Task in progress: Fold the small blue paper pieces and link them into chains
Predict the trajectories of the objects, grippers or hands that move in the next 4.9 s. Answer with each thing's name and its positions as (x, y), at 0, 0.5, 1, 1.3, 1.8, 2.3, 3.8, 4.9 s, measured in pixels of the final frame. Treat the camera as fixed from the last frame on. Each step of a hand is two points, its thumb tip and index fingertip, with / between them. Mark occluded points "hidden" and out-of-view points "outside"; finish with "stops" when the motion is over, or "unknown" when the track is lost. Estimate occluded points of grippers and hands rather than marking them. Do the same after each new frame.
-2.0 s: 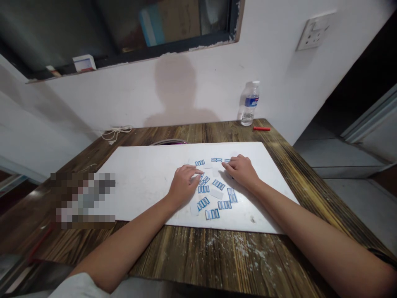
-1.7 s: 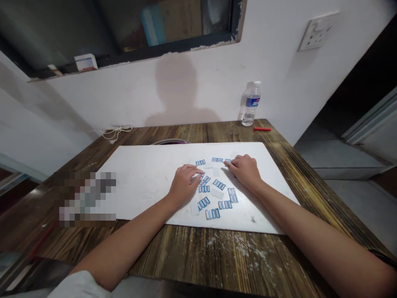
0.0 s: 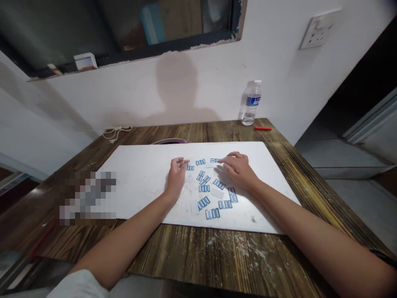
blue paper piece: (219, 184) (217, 182) (220, 182) (218, 178) (208, 181) (203, 173) stops
blue paper piece: (213, 214) (213, 214) (213, 214) (213, 214) (213, 214) (213, 214) (207, 178) hidden
left hand: (185, 164)/(183, 160) (194, 169)/(198, 169) (196, 171)/(200, 171) (201, 175)/(203, 175) (208, 187)/(208, 184) (202, 175)/(201, 175) (204, 177)/(202, 182) (203, 175)/(201, 180)
right hand: (225, 164)/(217, 164) (215, 186)/(212, 180) (215, 180)/(217, 181) (218, 172)/(215, 176) (209, 179)/(209, 182) (209, 199)/(208, 196) (206, 175)/(213, 176) (221, 203)/(222, 205)

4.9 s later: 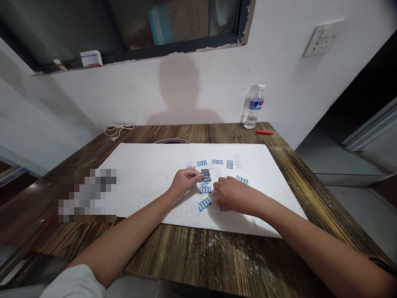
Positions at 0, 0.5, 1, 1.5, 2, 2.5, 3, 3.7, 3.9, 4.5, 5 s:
blue paper piece: (205, 174) (206, 175) (207, 178) (209, 181) (209, 183) (208, 178) (206, 175) stops
blue paper piece: (225, 208) (225, 206) (213, 189) (211, 184) (209, 184) hidden hidden hidden hidden hidden hidden
blue paper piece: (204, 204) (204, 204) (204, 204) (204, 204) (204, 204) (204, 204) (204, 203) (206, 208) (207, 207) (206, 209) (203, 184)
left hand: (205, 176)/(203, 181) (205, 177)/(203, 180) (207, 180)/(205, 184) (208, 183)/(206, 187) (208, 186)/(207, 188) (206, 181)/(206, 179) (205, 178)/(204, 176) (205, 177)/(204, 176) (205, 178)/(204, 176) (204, 177)/(204, 176) (204, 178)/(201, 179)
right hand: (222, 204)/(223, 207) (226, 207)/(225, 207) (214, 183)/(211, 187) (212, 177)/(214, 179) (211, 182)/(214, 183) (226, 193)/(224, 186) (211, 204)/(208, 198) (210, 207)/(210, 203) (214, 203)/(213, 207) (210, 209)/(210, 207) (205, 186)/(206, 188)

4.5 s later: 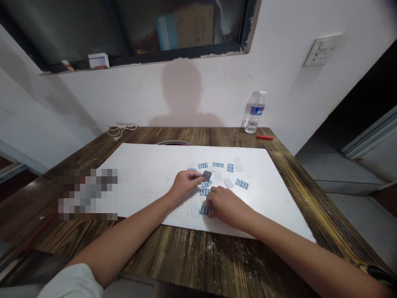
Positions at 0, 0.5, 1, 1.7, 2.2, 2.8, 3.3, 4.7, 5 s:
blue paper piece: (207, 211) (204, 186) (208, 181) hidden hidden hidden hidden hidden hidden
blue paper piece: (205, 192) (205, 192) (205, 192) (206, 192) (202, 191) (207, 180) hidden hidden hidden
blue paper piece: (230, 167) (230, 167) (230, 167) (230, 167) (230, 167) (230, 167) (230, 168) (208, 182) (206, 182)
left hand: (206, 179)/(205, 178) (205, 180)/(202, 181) (207, 185)/(202, 187) (204, 175)/(201, 178) (203, 174)/(200, 177) (208, 186)/(203, 186) (205, 178)/(201, 181) (208, 183)/(203, 187) (206, 182)/(202, 187)
right hand: (210, 211)/(210, 209) (206, 188)/(207, 190) (209, 181)/(214, 186) (210, 195)/(210, 192) (208, 192)/(210, 194) (210, 181)/(215, 186) (226, 172)/(224, 166) (213, 185)/(210, 185) (212, 188)/(208, 187)

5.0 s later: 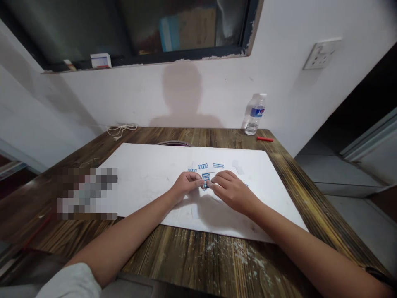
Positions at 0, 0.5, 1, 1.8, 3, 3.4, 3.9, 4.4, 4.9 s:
blue paper piece: (244, 185) (244, 185) (241, 183) (225, 179) hidden hidden hidden hidden hidden
left hand: (207, 182)/(202, 187) (203, 176)/(199, 181) (203, 177)/(199, 182) (207, 179)/(203, 184) (201, 173)/(202, 175) (195, 178)/(199, 171) (198, 179)/(201, 179) (196, 178)/(200, 173) (196, 178)/(198, 173)
right hand: (213, 188)/(208, 188) (236, 180)/(237, 172) (242, 186)/(241, 183) (223, 177)/(222, 179) (212, 176)/(218, 181) (211, 177)/(217, 182) (210, 180)/(217, 185) stops

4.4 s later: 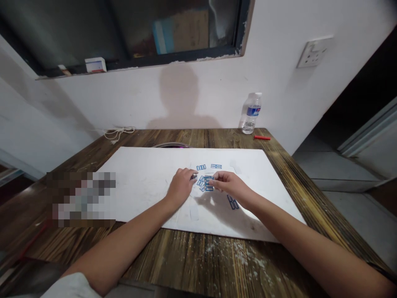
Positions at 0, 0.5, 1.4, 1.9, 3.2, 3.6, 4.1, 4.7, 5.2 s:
blue paper piece: (208, 183) (208, 184) (208, 185) (209, 184) (206, 183) (205, 184) (204, 185) (216, 172) (218, 170)
blue paper piece: (194, 176) (194, 177) (193, 176) (192, 178) (204, 182) hidden hidden hidden hidden
left hand: (195, 180)/(199, 175) (194, 180)/(196, 174) (194, 179)/(196, 177) (193, 175)/(192, 176) (206, 185)/(202, 182) (207, 190)/(199, 187) (207, 187)/(202, 191) (202, 181)/(202, 170) (196, 178)/(200, 174)
right hand: (207, 182)/(215, 185) (206, 183)/(215, 186) (205, 184)/(214, 187) (207, 181)/(215, 185) (208, 186)/(211, 190) (207, 186)/(211, 187) (206, 189)/(210, 187) (216, 173)/(218, 176) (219, 170)/(221, 173)

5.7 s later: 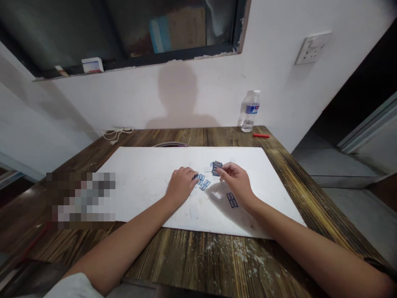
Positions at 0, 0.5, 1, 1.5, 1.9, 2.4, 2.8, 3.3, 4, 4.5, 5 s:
blue paper piece: (216, 169) (216, 169) (216, 172) (213, 174) (214, 174) (208, 179) (205, 184) (204, 183) (206, 180) (204, 184) (183, 164)
blue paper piece: (196, 176) hidden hidden hidden (198, 173) (205, 180) hidden hidden hidden hidden hidden
left hand: (198, 179)/(199, 176) (197, 181)/(197, 184) (194, 181)/(195, 183) (194, 181)/(195, 181) (196, 179)/(204, 174) (205, 184)/(207, 183) (205, 185)/(202, 188) (203, 185)/(205, 184) (205, 184)/(203, 187) (206, 185)/(203, 185) (187, 164)/(184, 167)
right hand: (217, 169)/(220, 173) (217, 170)/(220, 173) (217, 172)/(219, 175) (215, 174)/(216, 178) (216, 174)/(216, 177) (212, 179)/(213, 182) (209, 186)/(210, 188) (209, 187)/(208, 188) (210, 182)/(212, 185) (209, 185)/(207, 187) (212, 178)/(210, 178)

